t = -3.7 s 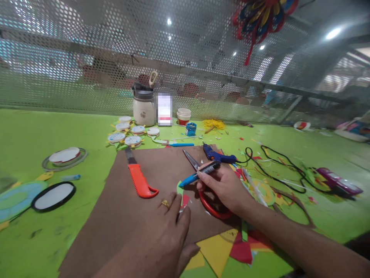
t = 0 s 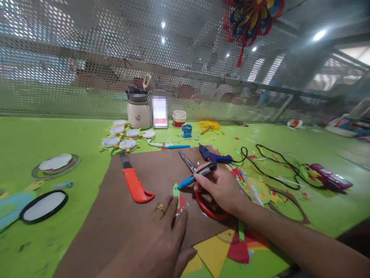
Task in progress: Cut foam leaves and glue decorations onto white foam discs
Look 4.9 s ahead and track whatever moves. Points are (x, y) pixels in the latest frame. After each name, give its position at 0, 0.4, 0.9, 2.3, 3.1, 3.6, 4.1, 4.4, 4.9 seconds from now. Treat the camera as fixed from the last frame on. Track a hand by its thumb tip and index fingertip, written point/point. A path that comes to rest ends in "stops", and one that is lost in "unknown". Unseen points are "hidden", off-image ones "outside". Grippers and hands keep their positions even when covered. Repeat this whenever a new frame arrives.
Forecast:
blue and black pen: (197, 176) (197, 176) (197, 176) (200, 175) (199, 175) (200, 176) (204, 169) (211, 162) (219, 152)
right hand: (195, 175)/(196, 178) (196, 174)/(196, 179) (196, 175)/(196, 180) (197, 172)/(198, 179) (196, 174)/(195, 181) (196, 175)/(197, 186) (205, 164)/(203, 171) unknown

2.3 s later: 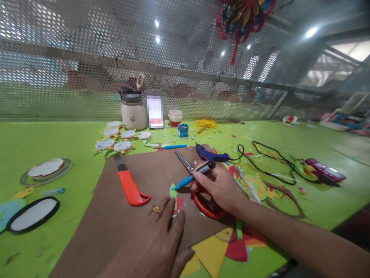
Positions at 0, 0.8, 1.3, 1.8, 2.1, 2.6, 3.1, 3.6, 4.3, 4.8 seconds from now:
blue and black pen: (195, 175) (194, 176) (195, 177) (199, 169) (206, 162) (214, 152) (195, 132) (186, 121) (191, 122) (191, 122)
left hand: (185, 247)/(184, 215) (185, 247)/(184, 213) (185, 245)/(184, 212) (185, 245)/(184, 213) (189, 247)/(184, 213) (189, 249)/(184, 212) (179, 241)/(181, 208) unknown
right hand: (193, 172)/(194, 179) (192, 174)/(192, 181) (192, 176)/(193, 187) (201, 164)/(199, 171) unknown

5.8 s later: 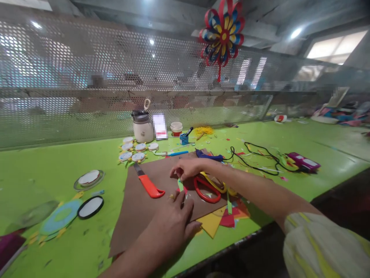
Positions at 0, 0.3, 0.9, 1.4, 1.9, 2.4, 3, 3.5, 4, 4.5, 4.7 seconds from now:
small green and red foam cutout: (181, 186) (182, 186) (182, 186) (178, 183) (161, 172) (169, 176) (95, 207) (83, 225) (111, 261) (130, 269) (137, 272)
light green foam sheet: hidden hidden hidden (152, 254) (152, 254) (152, 254) (145, 260) (147, 276) outside outside (170, 270)
left hand: (199, 222)/(194, 204) (199, 219)/(194, 205) (178, 189)/(176, 186) (181, 186)/(175, 185) (164, 173)/(159, 172) (176, 178)/(168, 178) (105, 208)/(98, 212) (92, 224)/(89, 228) (116, 260)/(116, 261) unknown
right hand: (183, 181)/(171, 180) (182, 180)/(173, 180) (182, 179)/(173, 176) (180, 177)/(170, 169) (197, 200)/(206, 202) (230, 200)/(229, 203) (160, 248)/(164, 254) (174, 270)/outside outside outside outside

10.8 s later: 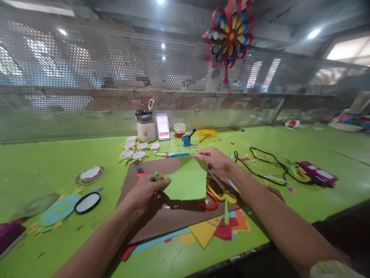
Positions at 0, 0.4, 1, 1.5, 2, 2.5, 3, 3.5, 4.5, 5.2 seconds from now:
small green and red foam cutout: (158, 178) (147, 172) (142, 167) (133, 164) (145, 169) (151, 174) (122, 165) (127, 164) stops
light green foam sheet: (187, 181) (175, 168) (172, 163) (166, 166) (178, 170) (176, 164) (147, 148) (159, 152) (161, 151) (162, 150)
scissors with red and yellow handles: (208, 192) (208, 192) (204, 179) (203, 160) (208, 158) (203, 162) (196, 185) (190, 189) (189, 190) (188, 191)
left hand: (172, 179)/(164, 182) (162, 170)/(156, 174) (158, 165)/(149, 172) (151, 165)/(145, 167) (162, 167)/(158, 170) (165, 171)/(160, 175) (134, 158)/(130, 164) (145, 159)/(140, 166) (146, 160)/(142, 165) (147, 160)/(144, 165)
right hand: (195, 158)/(193, 162) (201, 179)/(201, 178) (206, 188)/(199, 176) (208, 171)/(207, 167) (196, 164)/(200, 156) (195, 164)/(197, 162) (192, 189)/(193, 188) (184, 194)/(185, 199) stops

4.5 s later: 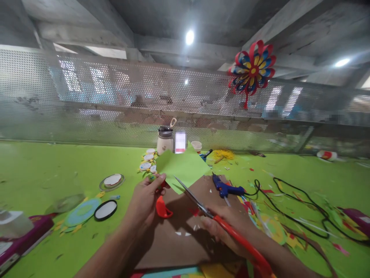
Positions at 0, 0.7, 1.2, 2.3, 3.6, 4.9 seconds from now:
small green and red foam cutout: (154, 178) (153, 179) (154, 179) (158, 182) (164, 186) (167, 189)
light green foam sheet: (182, 168) (183, 168) (184, 168) (187, 171) (192, 179) (195, 182)
left hand: (168, 175)/(163, 180) (169, 176)/(165, 180) (169, 176)/(166, 179) (174, 178)/(169, 183) (180, 185)/(175, 190) (181, 188)/(179, 191)
right hand: (201, 221)/(202, 228) (201, 221)/(202, 228) (200, 223)/(201, 226) (201, 222)/(201, 227) (203, 224)/(204, 228) (203, 222)/(211, 237)

